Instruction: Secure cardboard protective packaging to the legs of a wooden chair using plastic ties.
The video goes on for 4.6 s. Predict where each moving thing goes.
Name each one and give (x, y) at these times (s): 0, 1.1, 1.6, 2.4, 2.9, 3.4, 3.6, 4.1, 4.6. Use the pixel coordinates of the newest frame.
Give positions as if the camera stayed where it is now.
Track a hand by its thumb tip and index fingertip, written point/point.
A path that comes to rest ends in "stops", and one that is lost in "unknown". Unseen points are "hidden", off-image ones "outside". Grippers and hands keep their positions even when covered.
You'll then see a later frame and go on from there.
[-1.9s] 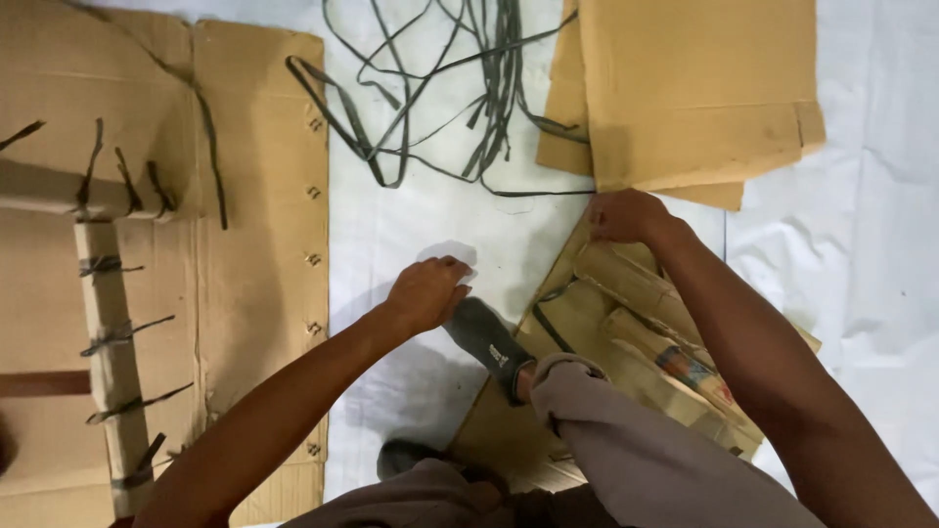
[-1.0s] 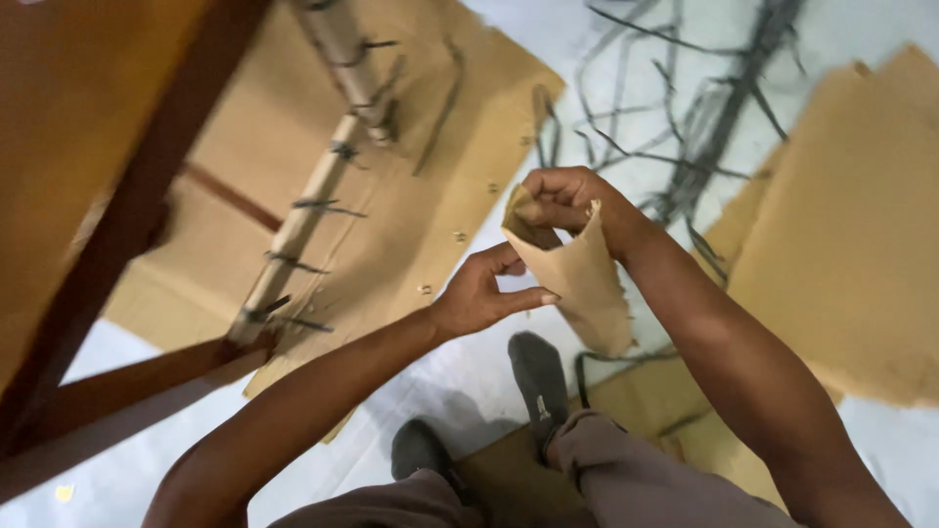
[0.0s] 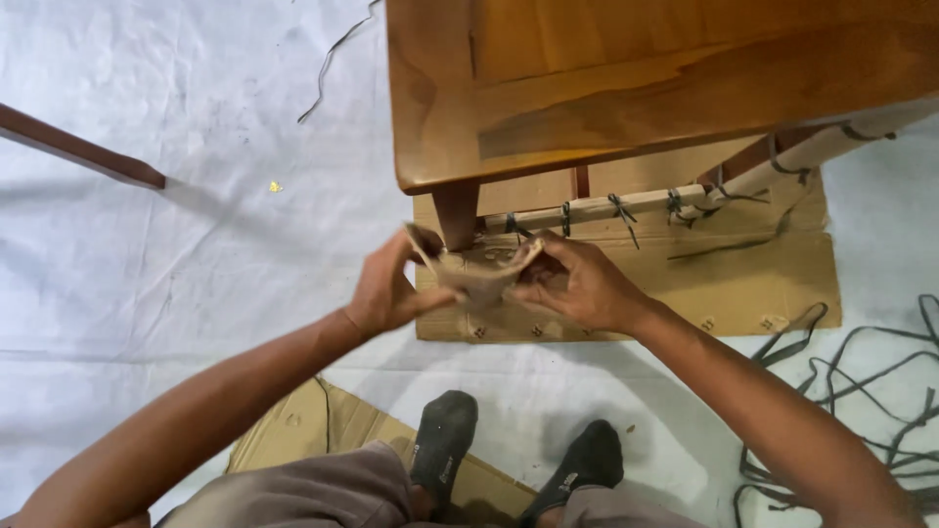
folded cardboard sleeve: (477, 279) (467, 221) (475, 243) (532, 196) (532, 182) (532, 211) (535, 216) (541, 203) (561, 203)
wooden chair: (631, 95) (631, 95) (641, 95) (683, 85) (691, 63) stops
dark plastic tie: (751, 242) (751, 242) (751, 242) (751, 242) (751, 242) (751, 242) (751, 242) (683, 229) (677, 259)
left hand: (463, 295)/(442, 243) (494, 232)/(490, 187) (474, 240)/(467, 170) (569, 223)/(554, 162) (580, 207)/(553, 143) (561, 225)/(546, 189) (554, 224)/(552, 209) (561, 216)/(555, 196) (597, 214)/(578, 173)
right hand: (515, 296)/(516, 265) (512, 215)/(513, 210) (866, 148)/(813, 107) outside/(908, 12) (871, 105)/(820, 117) (723, 238)/(749, 226) (710, 227)/(739, 213) (666, 295)/(669, 312) (678, 277)/(675, 270)

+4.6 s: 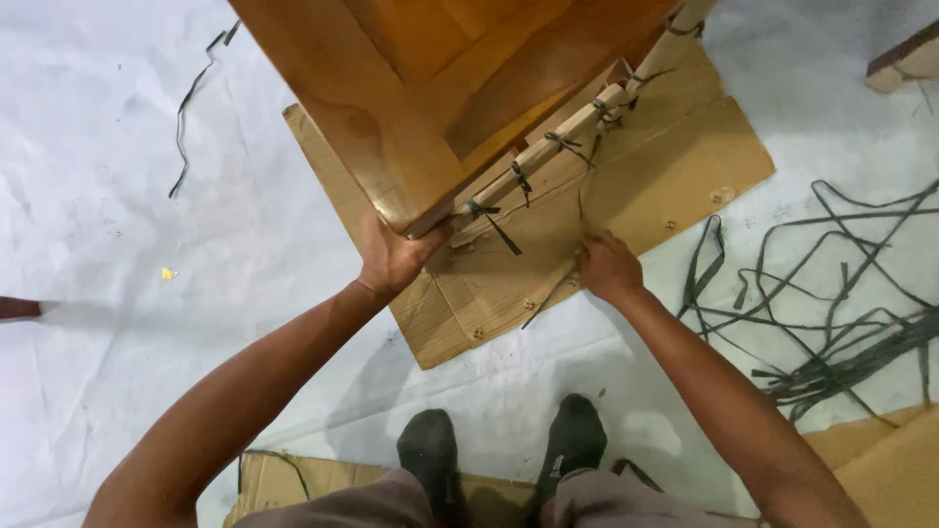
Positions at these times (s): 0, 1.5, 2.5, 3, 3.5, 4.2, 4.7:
folded cardboard sleeve: (425, 229) (357, 254) (361, 262) (344, 258) stops
dark plastic tie: (582, 227) (372, 165) (360, 219) (365, 219) (400, 230) (409, 238) (415, 232)
left hand: (468, 226)/(439, 191) (436, 253)/(421, 163) (379, 211)/(375, 195) (377, 212)/(376, 202) (398, 254)/(394, 245) (417, 303)/(429, 283) (404, 264)/(403, 257)
right hand: (578, 251)/(575, 244) (402, 245)/(425, 237) (403, 245)/(428, 222) (456, 215)/(462, 217) (429, 234)/(435, 241) (412, 237)/(428, 243) (424, 243)/(433, 251)

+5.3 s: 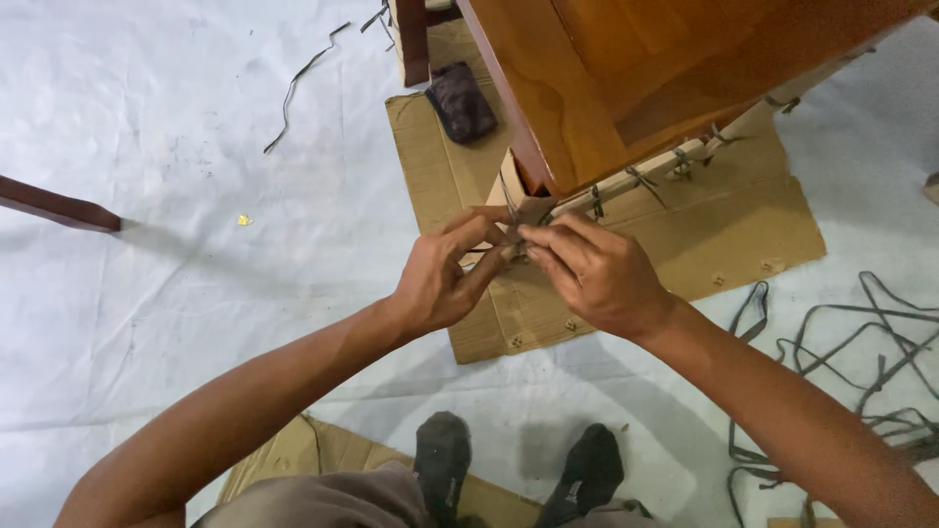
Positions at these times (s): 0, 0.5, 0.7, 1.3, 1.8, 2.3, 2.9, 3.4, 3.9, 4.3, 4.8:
left hand: (511, 249)/(509, 254) (505, 213)/(512, 223) (517, 227)/(512, 232) (518, 246)/(521, 220) (516, 245)/(503, 250) (491, 214)/(475, 230) (499, 227)/(482, 234) (521, 246)/(517, 243) (508, 223)/(523, 216) stops
right hand: (532, 248)/(523, 240) (527, 238)/(526, 241) (531, 237)/(535, 242) (534, 240)/(523, 240) (538, 244)/(533, 238) (562, 220)/(558, 218) (567, 228)/(555, 229) (534, 236)/(516, 220) (531, 228)/(531, 228) (541, 225)/(552, 221) (531, 230)/(527, 220)

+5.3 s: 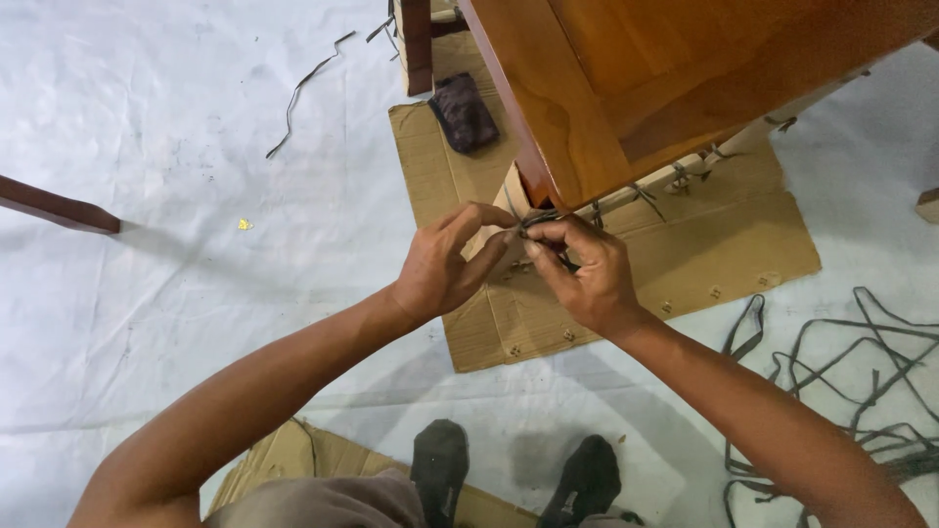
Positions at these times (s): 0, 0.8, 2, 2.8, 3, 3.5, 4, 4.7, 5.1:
dark plastic tie: (524, 226) (526, 230) (521, 227) (524, 200) stops
dark plastic tie: (296, 88) (296, 88) (296, 88) (296, 88) (296, 88) (295, 135) (440, 229) (637, 202) (580, 197)
left hand: (508, 238)/(514, 224) (501, 228)/(510, 224) (479, 257)/(493, 220) (283, 209)/(269, 182) (266, 188)/(250, 160) (272, 184)/(266, 169) (442, 290)/(450, 272) (475, 242)/(469, 184) (562, 199)/(518, 163)
right hand: (528, 245)/(526, 238) (534, 247)/(537, 244) (507, 306)/(505, 302) (437, 342)/(412, 300) (438, 346)/(410, 299) (437, 346)/(410, 301) (456, 239)/(441, 253) (647, 209)/(636, 212) (585, 187)/(584, 194)

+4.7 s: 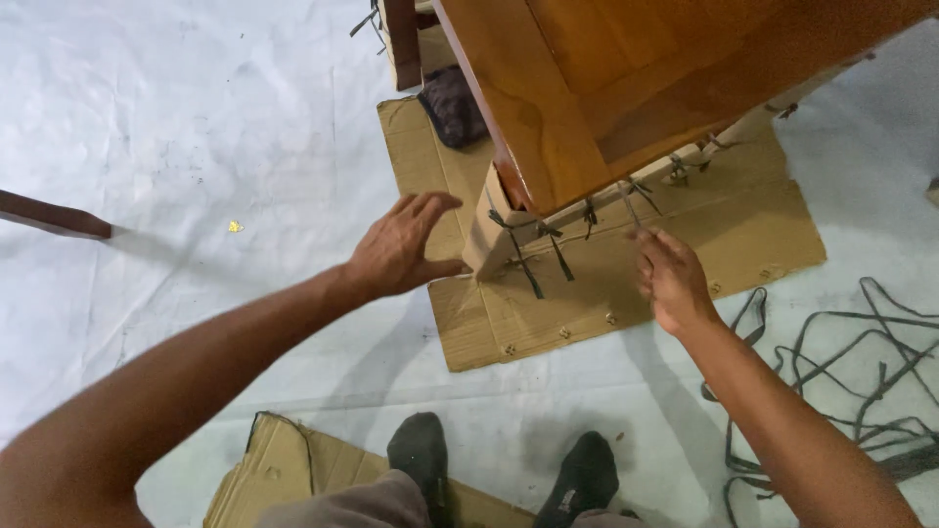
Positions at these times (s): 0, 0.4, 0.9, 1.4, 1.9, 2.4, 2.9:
dark plastic tie: (634, 217) (577, 213) (471, 158) (484, 143) (486, 188) (485, 216) (503, 233)
left hand: (468, 271)/(462, 213) (555, 231)/(510, 193) (488, 227)/(505, 172) (483, 190)/(493, 158) (482, 191)/(482, 187) (483, 238)/(481, 241) (507, 244)/(503, 246)
right hand: (641, 235)/(631, 237) (579, 214)/(577, 223) (537, 232)/(543, 247) (540, 221)/(549, 227) (545, 213)/(552, 227) (551, 256)/(545, 260) (504, 270)/(505, 274)

